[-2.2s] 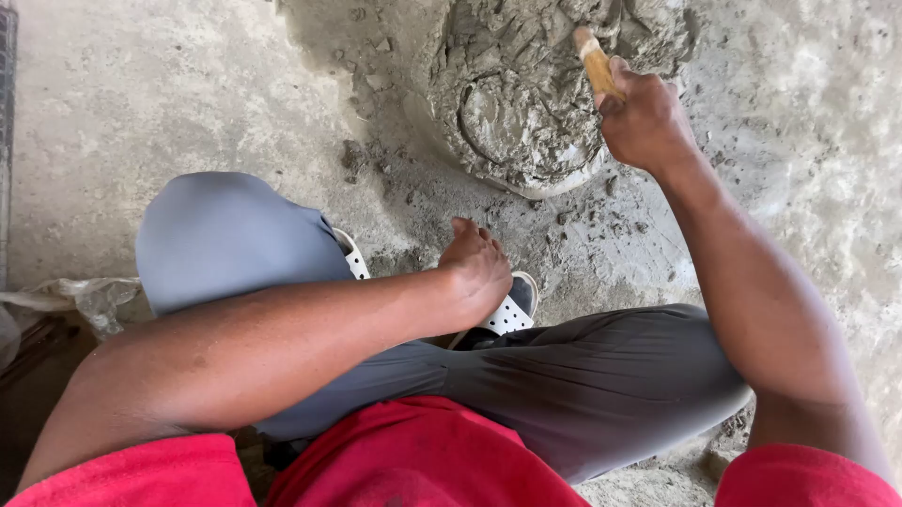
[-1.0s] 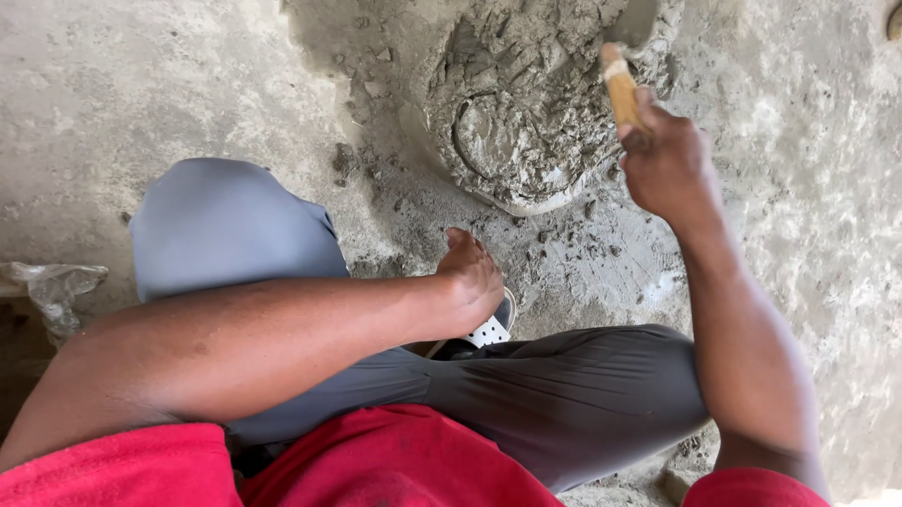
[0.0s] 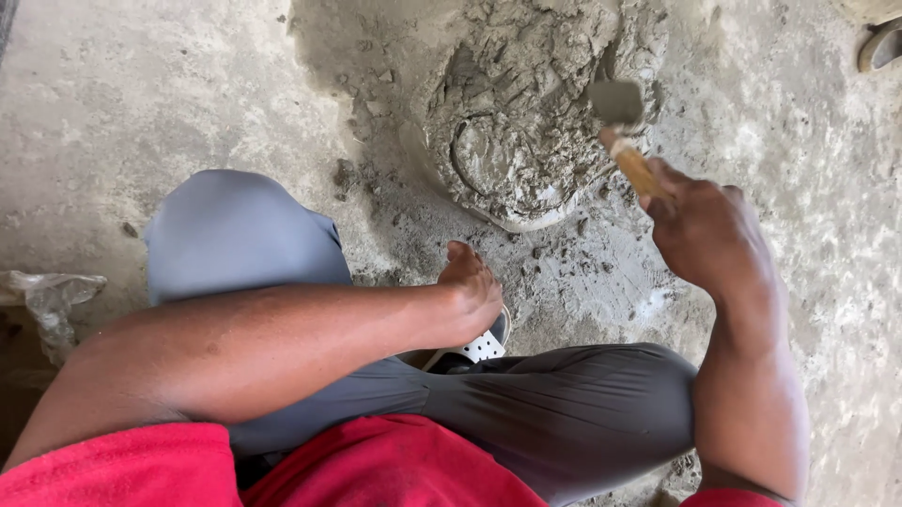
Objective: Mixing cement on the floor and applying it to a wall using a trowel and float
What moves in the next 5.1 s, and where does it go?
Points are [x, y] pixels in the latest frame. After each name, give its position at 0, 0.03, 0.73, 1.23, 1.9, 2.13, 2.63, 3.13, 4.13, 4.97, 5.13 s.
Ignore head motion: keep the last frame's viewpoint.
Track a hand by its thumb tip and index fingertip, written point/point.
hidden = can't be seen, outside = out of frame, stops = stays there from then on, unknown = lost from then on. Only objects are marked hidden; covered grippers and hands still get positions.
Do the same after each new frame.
wooden-handled metal trowel: [617, 144] [623, 137] [634, 107] [612, 95] [617, 93] [631, 106] [700, 86] [652, 99] [642, 95] stops
left hand: [454, 310]/[453, 290] [453, 310]/[456, 286] [459, 303]/[460, 279] [470, 299]/[468, 281] [465, 300]/[466, 279] [466, 301]/[464, 287] [474, 294]/[462, 265] [463, 299]/[448, 287] [464, 294]/[448, 275] [462, 299]/[444, 282] [463, 295]/[450, 273]
right hand: [657, 194]/[644, 163] [663, 191]/[650, 154] [666, 169]/[658, 123] [613, 177]/[612, 136] [636, 183]/[649, 134] [642, 172]/[658, 133] [720, 172]/[745, 130] [674, 164]/[688, 119] [663, 168]/[676, 119] [664, 169]/[672, 120] [656, 165]/[668, 116]

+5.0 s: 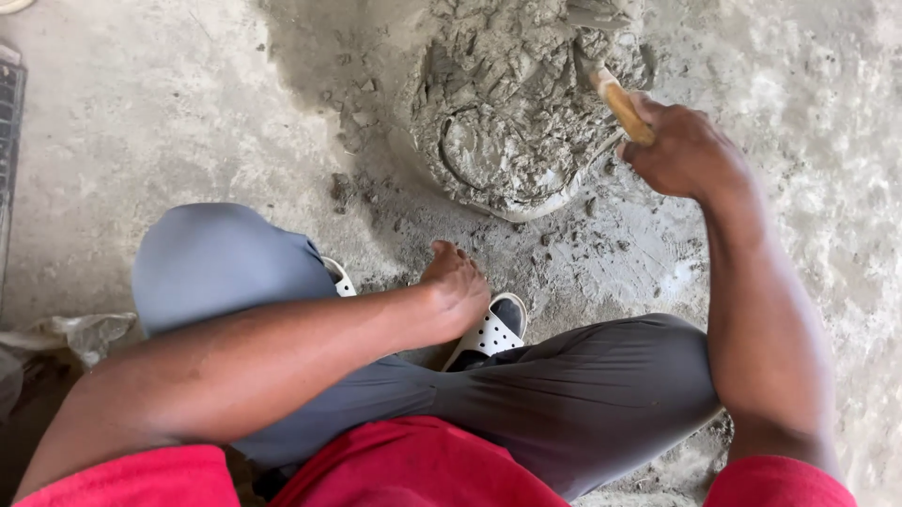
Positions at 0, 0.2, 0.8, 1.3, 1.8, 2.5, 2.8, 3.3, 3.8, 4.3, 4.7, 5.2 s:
wooden-handled metal trowel: [603, 80] [606, 76] [607, 88] [602, 84] [597, 91] [590, 97] [582, 103] [583, 105] [576, 106] [573, 114] stops
left hand: [449, 295]/[431, 279] [450, 291]/[436, 270] [450, 295]/[437, 271] [463, 301]/[449, 280] [457, 298]/[447, 286] [449, 307]/[440, 285] stops
right hand: [640, 150]/[644, 100] [631, 146]/[640, 97] [637, 160]/[643, 108] [618, 157]/[633, 116] [611, 163]/[624, 120] [600, 164]/[615, 122] [592, 169]/[607, 126] [594, 170]/[607, 129] [597, 170]/[603, 130] [594, 174]/[603, 135] [591, 180]/[599, 140] [585, 183]/[596, 139]

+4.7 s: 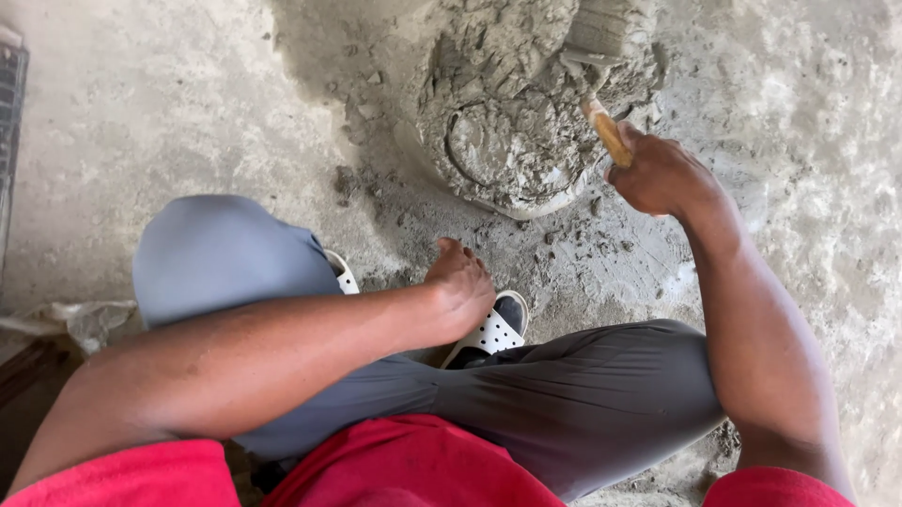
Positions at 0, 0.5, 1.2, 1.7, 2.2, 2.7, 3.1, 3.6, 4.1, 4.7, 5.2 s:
wooden-handled metal trowel: [592, 108] [593, 110] [584, 123] [584, 126] [582, 126] [584, 129] [584, 134] [584, 134] [578, 136] [581, 141] [580, 151]
right hand: [611, 174]/[621, 132] [605, 177]/[617, 131] [610, 189]/[594, 176] [589, 186]/[600, 150] [588, 187]/[602, 148] [587, 190]/[601, 152] [586, 188]/[597, 150] [592, 193]/[607, 155] [586, 188]/[598, 155] [587, 188]/[598, 156] [588, 201]/[601, 164]

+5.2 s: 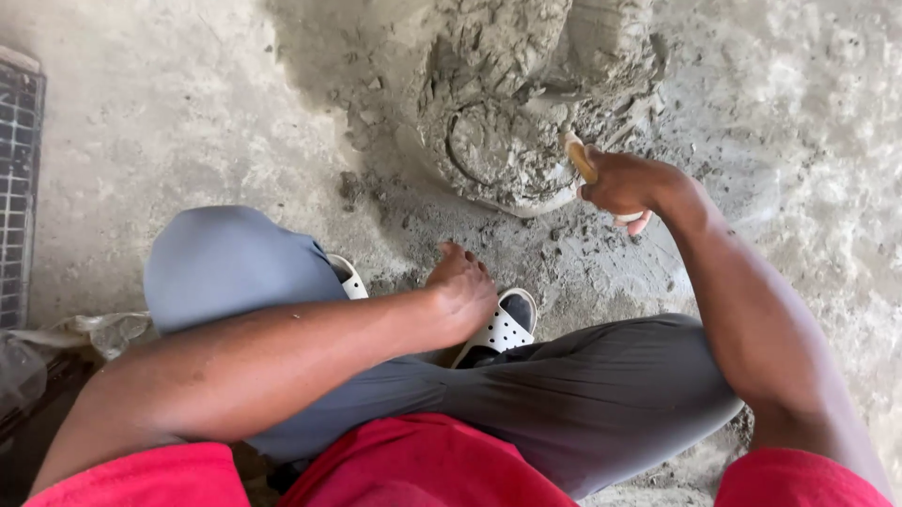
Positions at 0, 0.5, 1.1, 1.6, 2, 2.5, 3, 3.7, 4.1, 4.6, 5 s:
wooden-handled metal trowel: [571, 142] [599, 153] [645, 28] [619, 144] [572, 156] [609, 142] [610, 133] [599, 141] [594, 144] [587, 145] [583, 146]
left hand: [467, 305]/[453, 289] [451, 328]/[456, 292] [449, 304]/[468, 268] [423, 306]/[418, 257] [407, 291]/[387, 242] [414, 275]/[386, 235] [415, 287]/[392, 238] stops
right hand: [582, 192]/[594, 154] [651, 186]/[620, 186] [623, 126]/[625, 132] [647, 194]/[642, 172] [582, 209]/[563, 212] [623, 187]/[599, 198] [625, 179]/[600, 193] [610, 185]/[589, 197] [605, 187]/[583, 199] [596, 189]/[575, 200] [591, 192]/[571, 202]

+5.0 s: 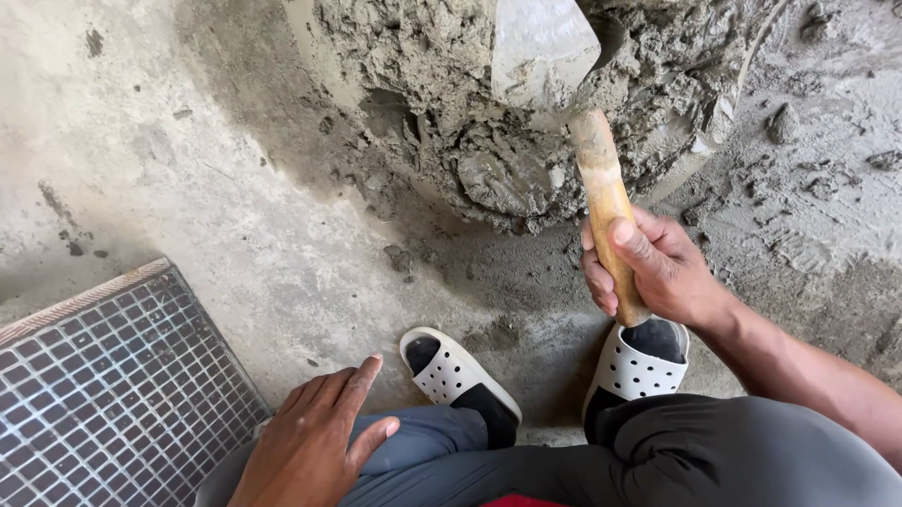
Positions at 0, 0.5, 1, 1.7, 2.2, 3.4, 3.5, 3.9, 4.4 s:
wooden-handled metal trowel: [592, 137] [599, 154] [665, 184] [616, 174] [589, 232] [660, 134] [647, 117] [634, 130] [690, 172]
right hand: [618, 231]/[587, 252] [625, 243]/[599, 263] [676, 270]/[663, 274] [639, 250]/[672, 254] [619, 285]/[627, 289] [664, 190]/[696, 153] [669, 187]/[690, 152] [654, 181]/[685, 157] [692, 225]/[671, 245]

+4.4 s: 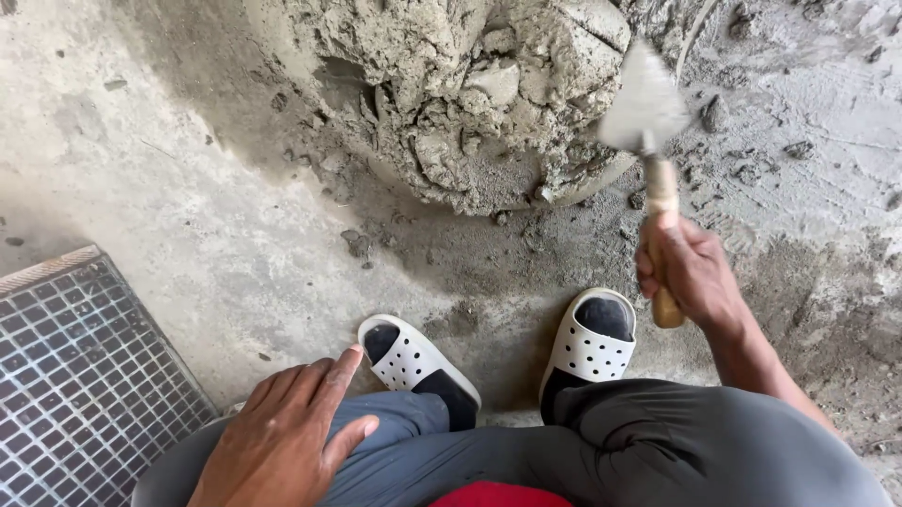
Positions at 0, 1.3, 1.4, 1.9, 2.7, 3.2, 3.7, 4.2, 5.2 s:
wooden-handled metal trowel: [658, 176] [665, 195] [692, 205] [629, 205] [674, 158] [652, 174] [728, 166] [652, 163] [596, 222]
right hand: [661, 225]/[643, 244] [652, 239]/[650, 261] [676, 241]/[661, 272] [619, 244]/[612, 273] [657, 212]/[671, 186] [641, 209]/[623, 235] [679, 239]/[645, 223] [626, 225]/[631, 211] [597, 273]/[585, 290]

